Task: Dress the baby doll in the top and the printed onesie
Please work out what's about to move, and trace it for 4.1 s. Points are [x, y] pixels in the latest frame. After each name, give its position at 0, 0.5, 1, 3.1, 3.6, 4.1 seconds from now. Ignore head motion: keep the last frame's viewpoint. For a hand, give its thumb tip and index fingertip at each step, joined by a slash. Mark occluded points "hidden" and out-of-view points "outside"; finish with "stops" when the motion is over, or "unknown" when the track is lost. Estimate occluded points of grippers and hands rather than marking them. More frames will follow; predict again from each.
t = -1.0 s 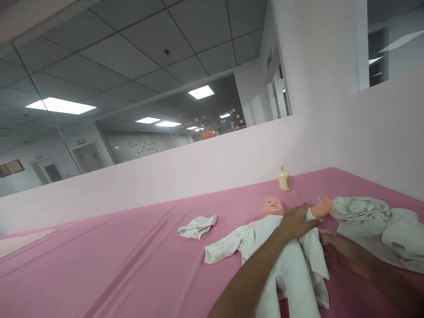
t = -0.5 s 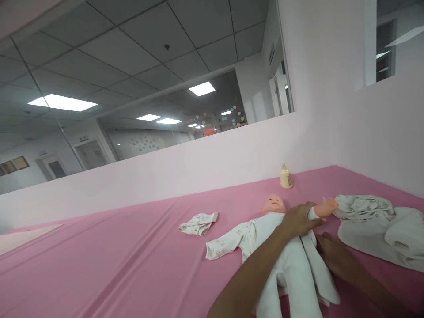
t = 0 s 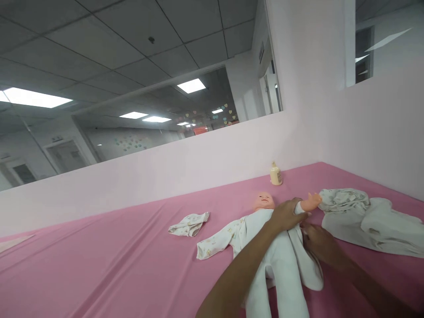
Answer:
left hand: [310, 214]/[306, 204] [310, 211]/[307, 203] [310, 210]/[308, 203] [315, 212]/[306, 217] [313, 221]/[305, 224] [307, 217]/[303, 222]

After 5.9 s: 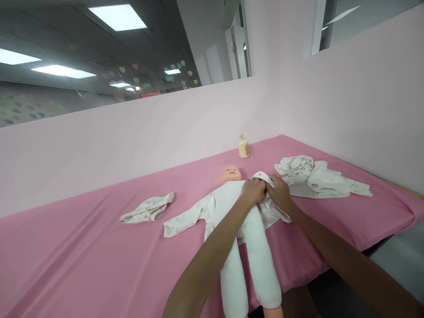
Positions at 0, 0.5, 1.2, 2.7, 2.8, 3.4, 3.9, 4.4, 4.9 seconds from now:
left hand: [263, 190]/[263, 189] [262, 190]/[261, 189] [260, 189]/[261, 189] [216, 220]/[213, 218] [215, 220]/[210, 217] [218, 225]/[215, 217] [213, 232]/[211, 217] [212, 225]/[215, 218] [215, 221]/[212, 217]
right hand: [269, 183]/[266, 182] [268, 185]/[266, 185] [268, 186]/[265, 186] [270, 202]/[268, 195] [269, 203]/[267, 199] [259, 210]/[259, 202] [264, 218]/[263, 207] [254, 219]/[250, 213] [256, 211]/[255, 202]

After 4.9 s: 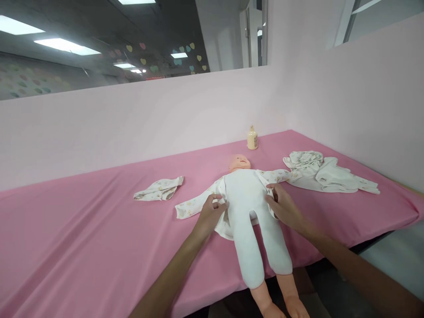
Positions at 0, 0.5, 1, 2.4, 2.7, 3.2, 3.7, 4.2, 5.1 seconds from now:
white printed long-sleeved baby top: [221, 189] [220, 191] [221, 194] [220, 192] [221, 191] [221, 191] [226, 191] [227, 200] [226, 195]
left hand: [227, 203]/[224, 200] [228, 203]/[226, 200] [228, 204]/[224, 209] unknown
right hand: [267, 196]/[265, 189] [262, 201]/[259, 194] [267, 187]/[268, 184] [251, 180]/[258, 189] [251, 179]/[258, 184] [251, 175]/[253, 176] [255, 174]/[254, 177] [254, 170]/[257, 176] [242, 172]/[239, 177]

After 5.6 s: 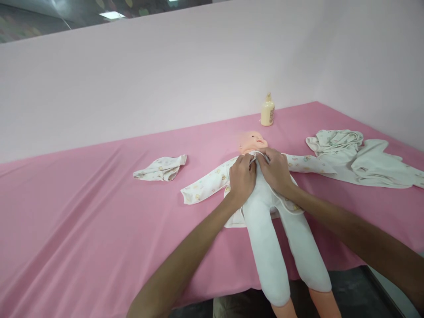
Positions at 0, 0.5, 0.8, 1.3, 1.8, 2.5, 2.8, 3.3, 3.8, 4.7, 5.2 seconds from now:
white printed long-sleeved baby top: [237, 182] [237, 182] [237, 182] [237, 182] [237, 183] [238, 189] [239, 192] stops
left hand: [250, 163]/[254, 165] [249, 163]/[253, 166] [249, 162]/[253, 164] [249, 163]/[253, 166] [249, 162]/[252, 166] [252, 161]/[253, 164] [252, 162]/[251, 166] [251, 159]/[256, 163] [251, 161]/[256, 164] [250, 160]/[250, 158] [252, 160]/[250, 157]
right hand: [260, 154]/[254, 156] [257, 157]/[254, 159] [258, 157]/[255, 160] [259, 156]/[255, 159] [257, 159]/[252, 163] [256, 160]/[250, 162] [256, 160]/[250, 161] [256, 162]/[250, 165] stops

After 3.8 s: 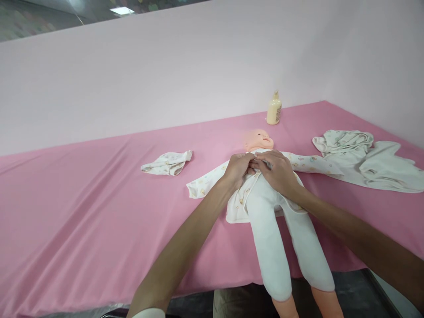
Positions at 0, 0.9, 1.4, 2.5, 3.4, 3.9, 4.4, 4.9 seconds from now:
left hand: [256, 158]/[262, 161] [255, 158]/[255, 155] stops

